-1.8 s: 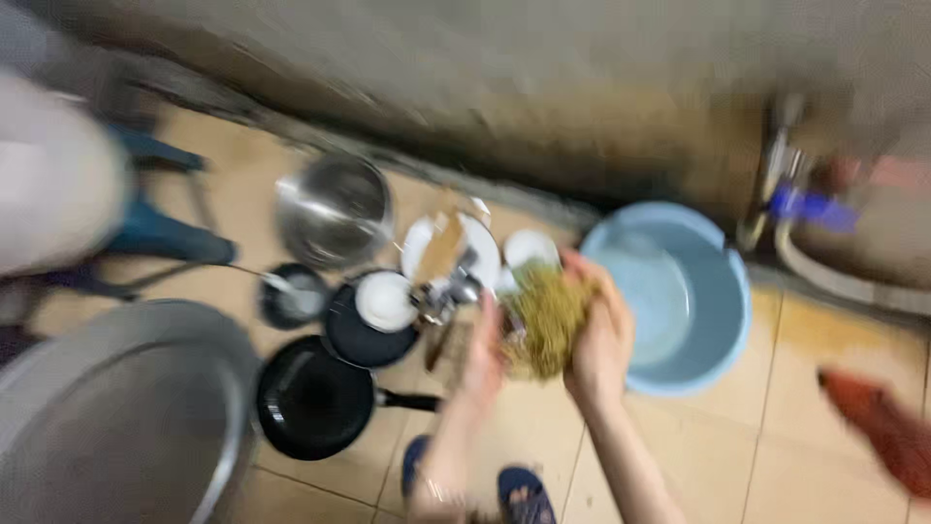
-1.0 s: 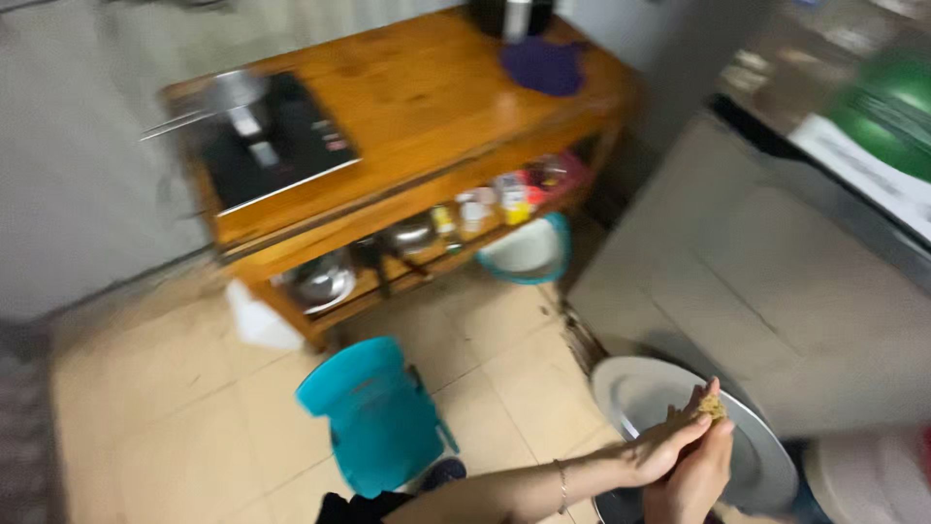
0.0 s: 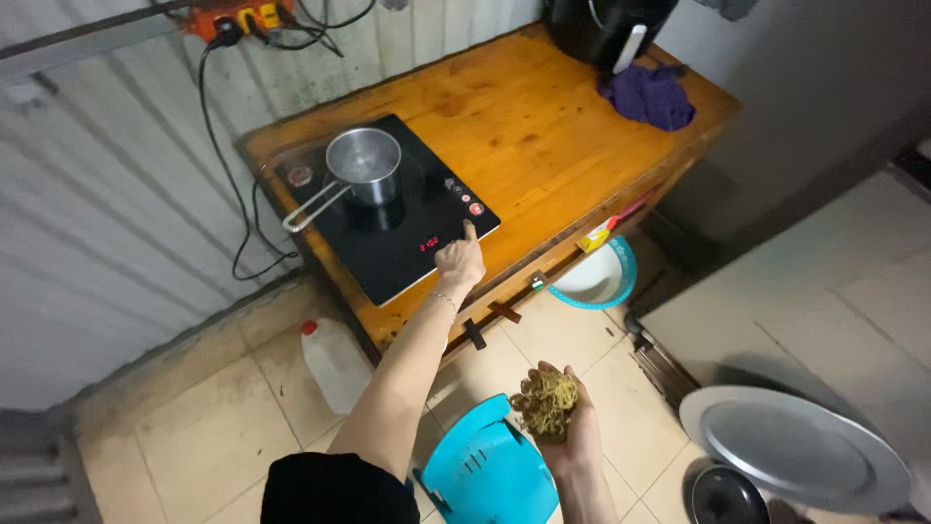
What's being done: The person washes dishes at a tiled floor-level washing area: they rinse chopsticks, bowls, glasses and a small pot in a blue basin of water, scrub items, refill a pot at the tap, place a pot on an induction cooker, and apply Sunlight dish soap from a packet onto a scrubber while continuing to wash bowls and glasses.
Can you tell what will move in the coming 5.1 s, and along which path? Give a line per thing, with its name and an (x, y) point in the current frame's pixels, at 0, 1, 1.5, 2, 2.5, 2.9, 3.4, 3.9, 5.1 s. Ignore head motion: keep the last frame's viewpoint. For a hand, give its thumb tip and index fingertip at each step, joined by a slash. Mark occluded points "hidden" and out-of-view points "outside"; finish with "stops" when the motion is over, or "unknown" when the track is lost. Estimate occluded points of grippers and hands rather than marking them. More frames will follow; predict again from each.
yellow-green mesh scrubber: (547, 402) (381, 269) (347, 252) (367, 257) (467, 332) (468, 342) (420, 275) (498, 349) outside
small steel saucepan: (364, 164) (364, 164) (364, 164) (364, 164) (364, 164) (364, 164) (364, 164) (385, 187) outside
black power plug with cord: (225, 32) (225, 32) (218, 48) (299, 84) (363, 108) (419, 128) (495, 157) (495, 157) hidden
left hand: (473, 262)/(462, 220) (243, 63)/(255, 76) (239, 68)/(251, 77) (305, 94)/(309, 107) (579, 67)/(569, 80) (535, 174)/(520, 179) (330, 221)/(328, 250) (373, 224)/(377, 239) outside
right hand: (575, 374)/(544, 367) (397, 234)/(378, 238) (364, 222)/(348, 226) (387, 228)/(370, 231) (494, 319)/(478, 310) (497, 328)/(480, 319) (446, 258)/(429, 250) (531, 340)/(515, 327) outside

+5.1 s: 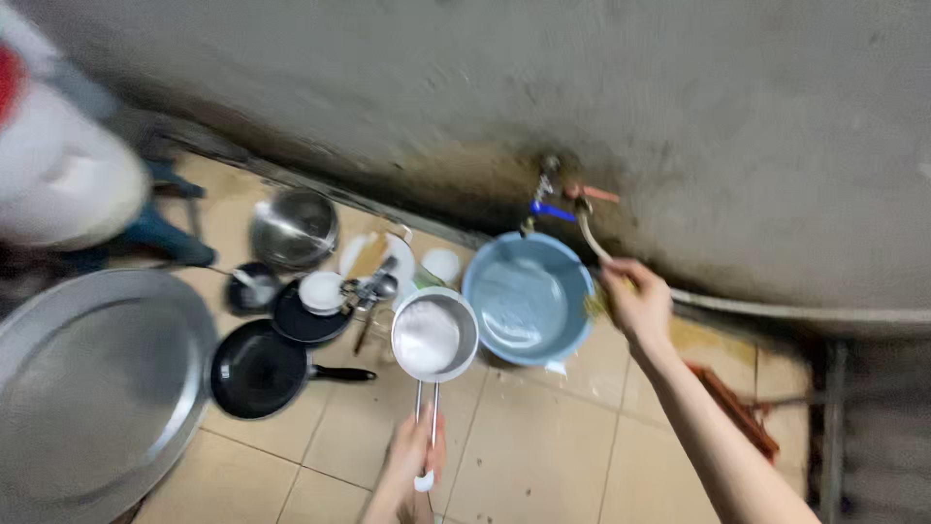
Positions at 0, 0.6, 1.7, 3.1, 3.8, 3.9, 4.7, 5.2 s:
yellow-green mesh scrubber: (595, 304) (529, 254) (511, 267) (479, 311) (425, 306) (420, 295) (403, 296) (403, 296)
small steel saucepan: (433, 336) (470, 232) (463, 225) (411, 314) (399, 279) (397, 280) (399, 288) (399, 288)
blue tap handle: (551, 211) (495, 175) (485, 181) hidden hidden hidden hidden hidden
left hand: (426, 400)/(441, 422) (465, 280)/(472, 299) (459, 272)/(467, 291) (404, 358)/(408, 377) (393, 321)/(397, 338) (392, 320)/(395, 337) (347, 343)/(334, 351) (334, 347)/(321, 347)
right hand: (603, 267)/(600, 262) (513, 194)/(521, 194) (498, 208)/(505, 209) (479, 262)/(458, 269) (415, 264)/(414, 270) (405, 257)/(409, 258) (413, 223)/(411, 220) (402, 221)/(403, 213)

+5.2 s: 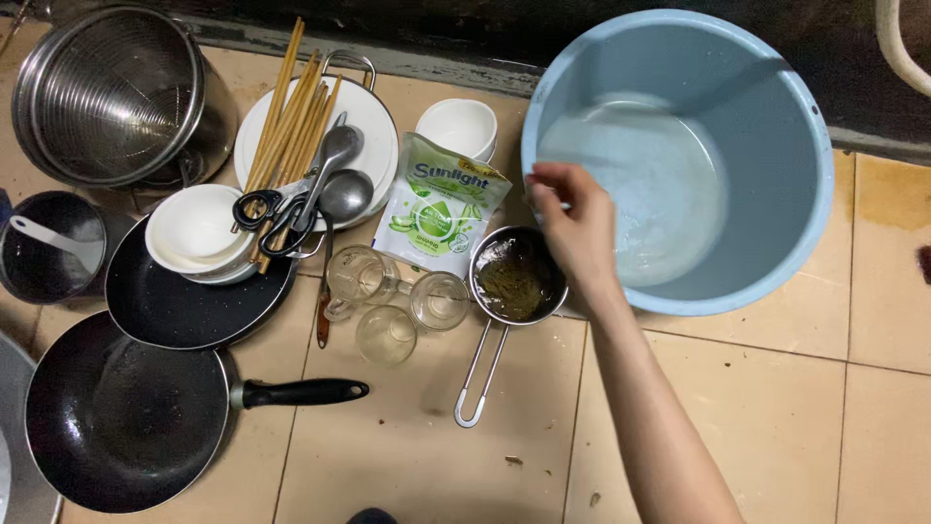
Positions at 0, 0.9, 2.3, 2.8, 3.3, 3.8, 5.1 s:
Sunlight dish soap packet: (439, 208) (413, 147) (525, 285) (522, 290) (512, 298) (508, 257) (551, 249)
left hand: (396, 433)/(374, 420) (386, 282)/(395, 261) (521, 280)/(514, 281) (514, 299)/(509, 296) (527, 303)/(526, 310) (489, 294)/(480, 272) (472, 286)/(501, 273)
right hand: (535, 190)/(535, 172) (596, 170)/(563, 150) (539, 294)/(537, 281) (531, 289)/(544, 275) (523, 289)/(520, 265) (568, 264)/(554, 257) (532, 280)/(544, 256)

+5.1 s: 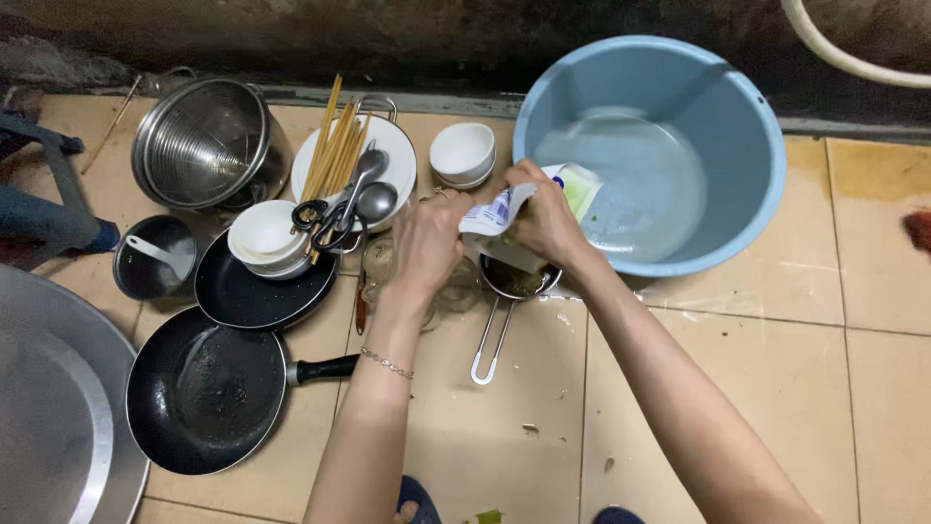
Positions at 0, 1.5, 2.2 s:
Sunlight dish soap packet: (531, 213) (477, 183) (469, 222)
left hand: (454, 220)/(471, 206) (440, 206)/(436, 212) (449, 268)/(438, 245)
right hand: (500, 217)/(505, 196) (454, 234)/(438, 235) (497, 243)/(499, 248)

